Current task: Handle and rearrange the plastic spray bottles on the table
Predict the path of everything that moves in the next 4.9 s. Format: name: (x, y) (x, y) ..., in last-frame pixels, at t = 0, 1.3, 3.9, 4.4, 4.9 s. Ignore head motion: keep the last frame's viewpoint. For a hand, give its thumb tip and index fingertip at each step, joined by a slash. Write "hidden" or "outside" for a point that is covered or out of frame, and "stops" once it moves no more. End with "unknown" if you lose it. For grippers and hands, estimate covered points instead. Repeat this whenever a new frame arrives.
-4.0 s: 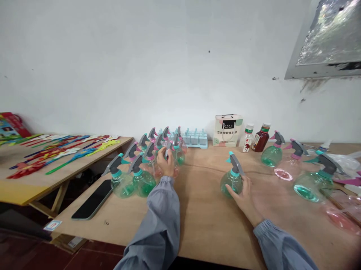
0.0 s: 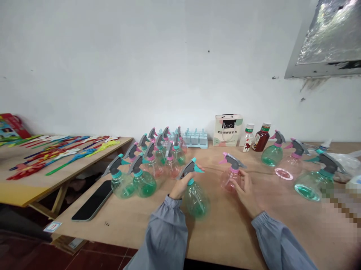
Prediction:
pink spray bottle with pink collar: (231, 176) (229, 177) (204, 191) (204, 189) (202, 179)
green spray bottle with teal collar: (316, 181) (316, 181) (242, 178) stops
right hand: (232, 179)/(237, 170) (227, 183)/(234, 170) (240, 177)/(246, 172) (241, 176)/(246, 172) unknown

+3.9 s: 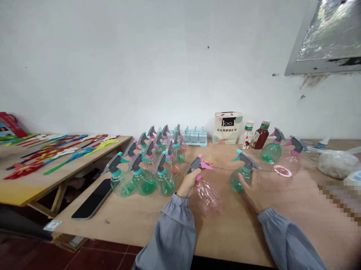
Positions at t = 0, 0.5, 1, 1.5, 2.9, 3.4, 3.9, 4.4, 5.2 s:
pink spray bottle with pink collar: (204, 188) (204, 187) (203, 176) (202, 170) (197, 138) stops
green spray bottle with teal collar: (241, 175) (242, 175) (242, 175) (243, 175) (219, 178) (208, 182) (206, 189) (209, 186) (208, 185)
pink spray bottle with pink collar: (289, 160) (289, 160) (289, 160) (289, 160) (289, 160) (290, 161) (238, 173) stops

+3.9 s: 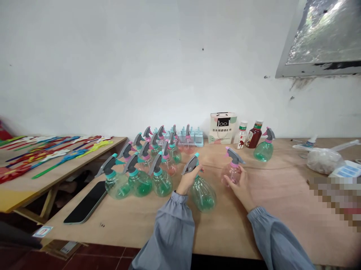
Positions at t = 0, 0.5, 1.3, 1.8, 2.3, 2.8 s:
green spray bottle with teal collar: (201, 187) (204, 184) (204, 183) (197, 177) (195, 169) (188, 148)
left hand: (202, 164)/(201, 168) (204, 165)/(204, 164) (206, 166)/(206, 164) (204, 166)/(199, 158) (199, 169)/(191, 163) (193, 151)/(183, 145)

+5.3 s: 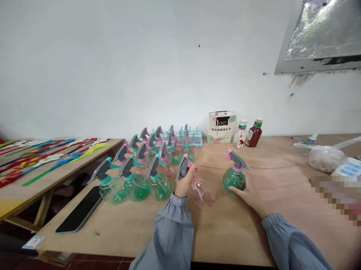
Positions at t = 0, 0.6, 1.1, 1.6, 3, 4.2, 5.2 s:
pink spray bottle with pink collar: (197, 186) (198, 189) (192, 186) (186, 172) (184, 165) stops
green spray bottle with pink collar: (235, 175) (234, 175) (235, 176) (236, 178) (230, 179) (222, 182) (216, 180)
left hand: (194, 164)/(194, 166) (199, 166)/(199, 168) (194, 162)/(195, 164) (191, 163)/(189, 161) (191, 168)/(181, 160) stops
right hand: (230, 185)/(237, 171) (230, 185)/(237, 172) (230, 186)/(238, 171) (234, 167)/(235, 155) (226, 152)/(224, 152) (220, 155)/(218, 158) (213, 162)/(214, 163)

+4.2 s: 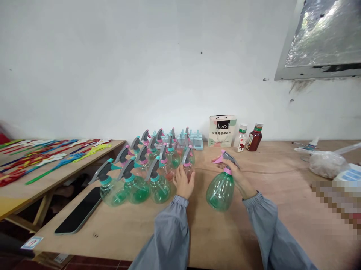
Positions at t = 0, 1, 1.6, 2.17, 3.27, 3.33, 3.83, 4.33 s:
green spray bottle with teal collar: (189, 151) (189, 151) (189, 151) (189, 151) (189, 151) (189, 151) (189, 154) (195, 173)
pink spray bottle with pink collar: (186, 168) (186, 168) (187, 168) (187, 168) (218, 182) (218, 183) (217, 187) (219, 200)
green spray bottle with pink collar: (222, 185) (215, 184) (251, 175) hidden (262, 153) stops
left hand: (192, 172)/(183, 163) (192, 172)/(183, 163) (192, 172)/(183, 163) (192, 172)/(183, 163) (222, 193)/(211, 173) (214, 186)/(206, 169) (195, 160)/(184, 151) (200, 183)/(190, 169)
right hand: (220, 159)/(218, 161) (212, 165)/(214, 166) (244, 159)/(249, 157) unknown

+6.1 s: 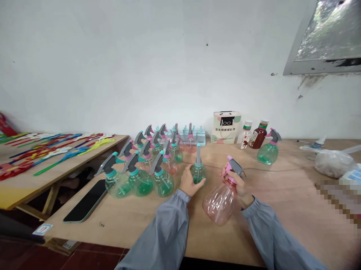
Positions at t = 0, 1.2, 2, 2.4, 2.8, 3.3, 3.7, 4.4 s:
pink spray bottle with pink collar: (191, 139) (191, 139) (191, 139) (191, 139) (191, 137) (194, 147) (192, 164) (191, 165)
green spray bottle with teal collar: (199, 170) (200, 170) (200, 170) (221, 180) (223, 177) (225, 180) (225, 196) (226, 200)
pink spray bottle with pink collar: (222, 197) (284, 181) (286, 160) stops
left hand: (203, 179)/(193, 165) (204, 180)/(194, 165) (208, 181)/(196, 167) (198, 165)/(201, 162) (195, 138)/(195, 136) (200, 149)/(201, 146) (199, 169)/(199, 163) (198, 172)/(198, 165)
right hand: (226, 168)/(223, 171) (274, 175)/(293, 172) (273, 162)/(298, 163) (219, 185)/(231, 159) (216, 171)/(220, 155) (224, 165)/(218, 158) (221, 167)/(216, 164) (222, 169)/(217, 173)

